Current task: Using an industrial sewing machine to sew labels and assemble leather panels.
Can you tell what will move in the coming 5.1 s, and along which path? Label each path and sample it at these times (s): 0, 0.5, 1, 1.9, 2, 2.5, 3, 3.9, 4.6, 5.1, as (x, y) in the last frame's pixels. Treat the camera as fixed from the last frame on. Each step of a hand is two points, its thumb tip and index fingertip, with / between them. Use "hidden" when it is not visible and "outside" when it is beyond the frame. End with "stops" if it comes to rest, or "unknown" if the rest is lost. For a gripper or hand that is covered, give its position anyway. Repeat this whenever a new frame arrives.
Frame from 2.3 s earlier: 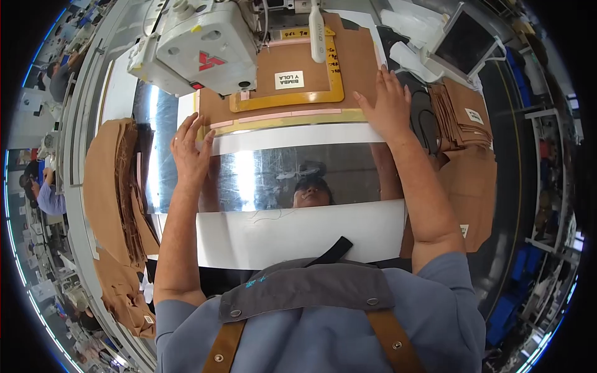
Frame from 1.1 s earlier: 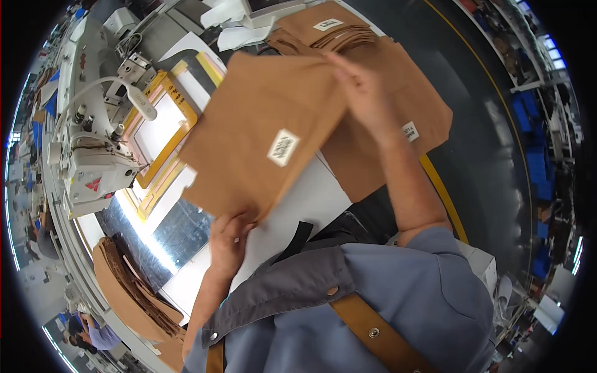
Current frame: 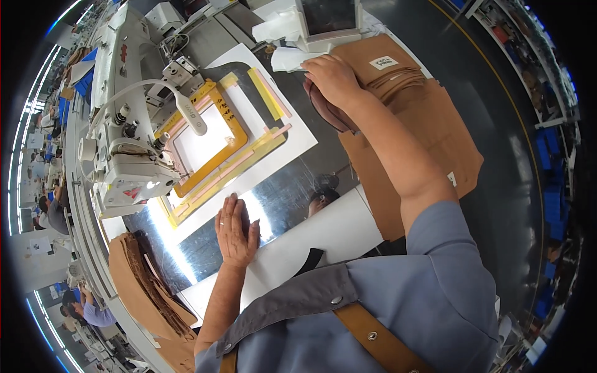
white strip: (298, 59) (292, 56) (238, 173) (217, 175) (217, 175) (216, 170) (217, 170) hidden hidden hidden
left hand: (255, 223)/(239, 200) (257, 221)/(242, 201) (232, 177)/(233, 178) (249, 202)/(218, 179) (249, 199)/(215, 176) (242, 195)/(206, 174) (242, 195)/(204, 175) (222, 209)/(191, 192) (204, 228)/(186, 218) (189, 246)/(172, 241)
right hand: (308, 75)/(304, 67) (304, 66)/(301, 66) (248, 180)/(240, 176) (256, 192)/(245, 156) (257, 191)/(245, 154) (252, 187)/(245, 148) (251, 186)/(244, 145) (271, 163)/(272, 124) (303, 138)/(296, 124) (288, 116)/(282, 108)

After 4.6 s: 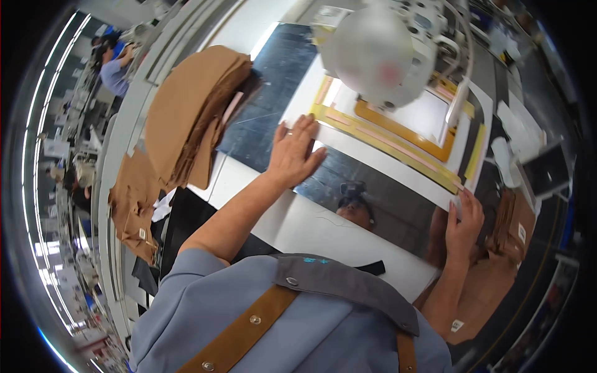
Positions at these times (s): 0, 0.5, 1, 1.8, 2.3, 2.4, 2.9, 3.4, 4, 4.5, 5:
large plain brown panel: (182, 107) (182, 107) (169, 119) (222, 116) (372, 217) (368, 218) (366, 200) (365, 193) (370, 177) (388, 134) (406, 121)
left hand: (320, 150)/(314, 124) (283, 142)/(273, 119) (202, 81)/(195, 77) (268, 150)/(269, 154) (366, 199)/(374, 168) (386, 194)/(396, 155) (325, 155)/(314, 141) (332, 118)/(323, 120) (325, 103)/(317, 103) (328, 72)/(323, 63) (301, 76)/(298, 63)
right hand: (454, 202)/(462, 190) (464, 180)/(468, 171) (451, 176)/(452, 166) (416, 193)/(415, 182) (427, 204)/(430, 193) (421, 206)/(425, 197) (433, 189)/(438, 188) (439, 166)/(444, 172) (446, 145)/(449, 151) (452, 97)/(456, 103) (476, 102)/(479, 100)

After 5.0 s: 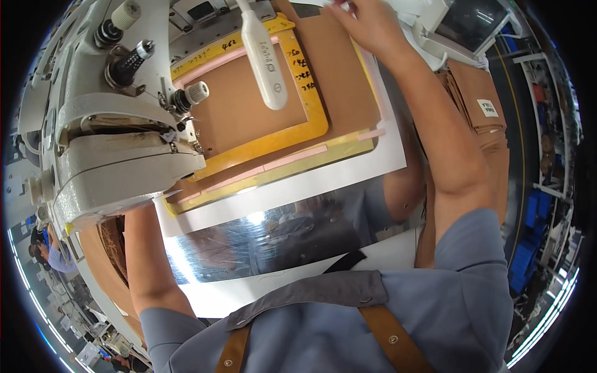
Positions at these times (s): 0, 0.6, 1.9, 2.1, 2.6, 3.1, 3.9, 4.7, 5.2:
large plain brown panel: (271, 98) (259, 93) stops
left hand: (148, 156)/(137, 145) (214, 209)/(179, 181) (217, 196)/(180, 174) (212, 197)/(177, 174) (219, 196)/(187, 170) (215, 199)/(183, 173) (218, 200)/(180, 173) (211, 195)/(174, 173) (205, 197)/(170, 177)
right hand: (330, 9)/(332, 3) (363, 164)/(372, 123) (375, 141)/(375, 109) (370, 143)/(371, 109) stops

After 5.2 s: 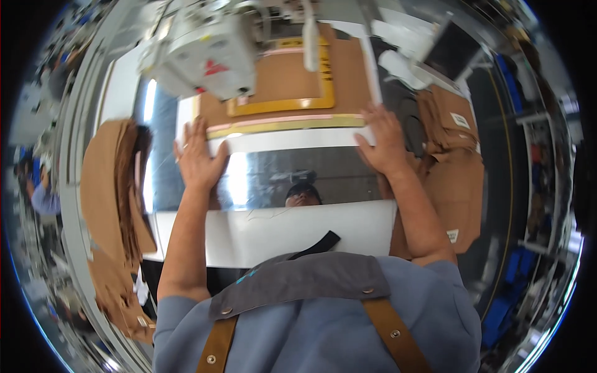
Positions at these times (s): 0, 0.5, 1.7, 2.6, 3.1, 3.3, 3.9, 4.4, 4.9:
white strip: hidden (400, 65) (401, 68) (370, 86) (312, 103) (303, 95) (403, 108) (417, 88) (409, 102)
left hand: (222, 144)/(201, 119) (214, 147)/(194, 125) (215, 146)/(198, 124) (275, 143)/(264, 125) (275, 114)/(272, 107) (258, 117)/(252, 109) (256, 155)/(256, 142) (252, 148)/(252, 138) (250, 145)/(252, 135)
right hand: (358, 135)/(365, 111) (403, 82)/(403, 73) (403, 68)/(411, 68) (350, 92)/(352, 91) (285, 108)/(290, 98) (283, 99)/(290, 93) (389, 106)/(395, 107) (420, 93)/(423, 82) (448, 123)/(450, 122)

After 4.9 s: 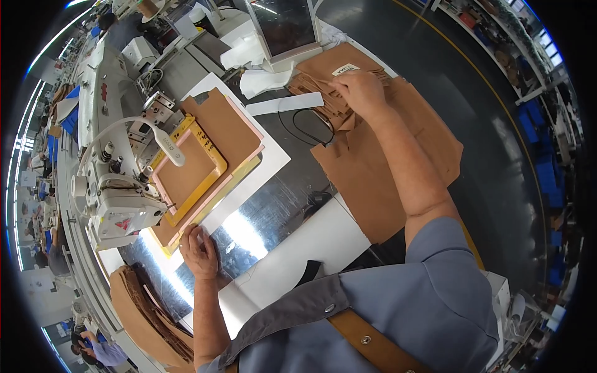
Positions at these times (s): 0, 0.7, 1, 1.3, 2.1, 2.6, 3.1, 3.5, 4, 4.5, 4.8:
small brown pocket piece with label: (334, 75) (302, 160) (255, 231) (245, 230) (233, 252) (234, 251) (231, 252) (229, 253) (232, 252) (238, 251) (245, 239)
left hand: (203, 236)/(199, 228) (275, 217)/(271, 205) (240, 251)/(235, 243) (206, 249)/(207, 244) (209, 251)/(213, 245) (212, 249)/(215, 244) (210, 251)/(213, 246) (206, 251)/(210, 247) (209, 248)/(210, 245) (200, 242)/(207, 233) (225, 242)/(220, 233)
right hand: (334, 85)/(336, 81) (360, 118)/(336, 117) (277, 176)/(272, 180) (260, 202)/(255, 193) (206, 247)/(204, 240) (209, 247)/(209, 243) (207, 245)/(206, 242) (206, 244)/(203, 240) (211, 242)/(206, 238) (207, 233)/(205, 227) (228, 211)/(227, 211)

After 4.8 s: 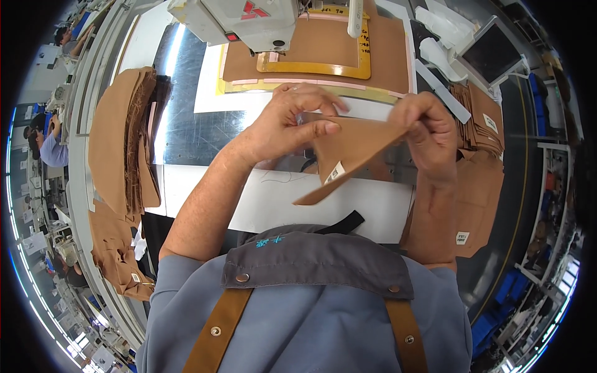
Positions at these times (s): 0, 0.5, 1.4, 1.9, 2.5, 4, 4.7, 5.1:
small brown pocket piece with label: (350, 149) (343, 130) (337, 83) (320, 50) (322, 46) (317, 49) stops
left hand: (336, 134)/(333, 122) (317, 102)/(317, 105) (301, 113)/(297, 95) (283, 82)/(283, 67) (284, 85)/(287, 62) (276, 84)/(282, 63) stops
right hand: (409, 124)/(400, 120) (332, 105)/(334, 86) (315, 47)/(320, 44) (298, 21)/(302, 19) (300, 17)/(304, 16) (306, 23)/(310, 21) (298, 31)/(301, 27) (287, 37)/(290, 24)

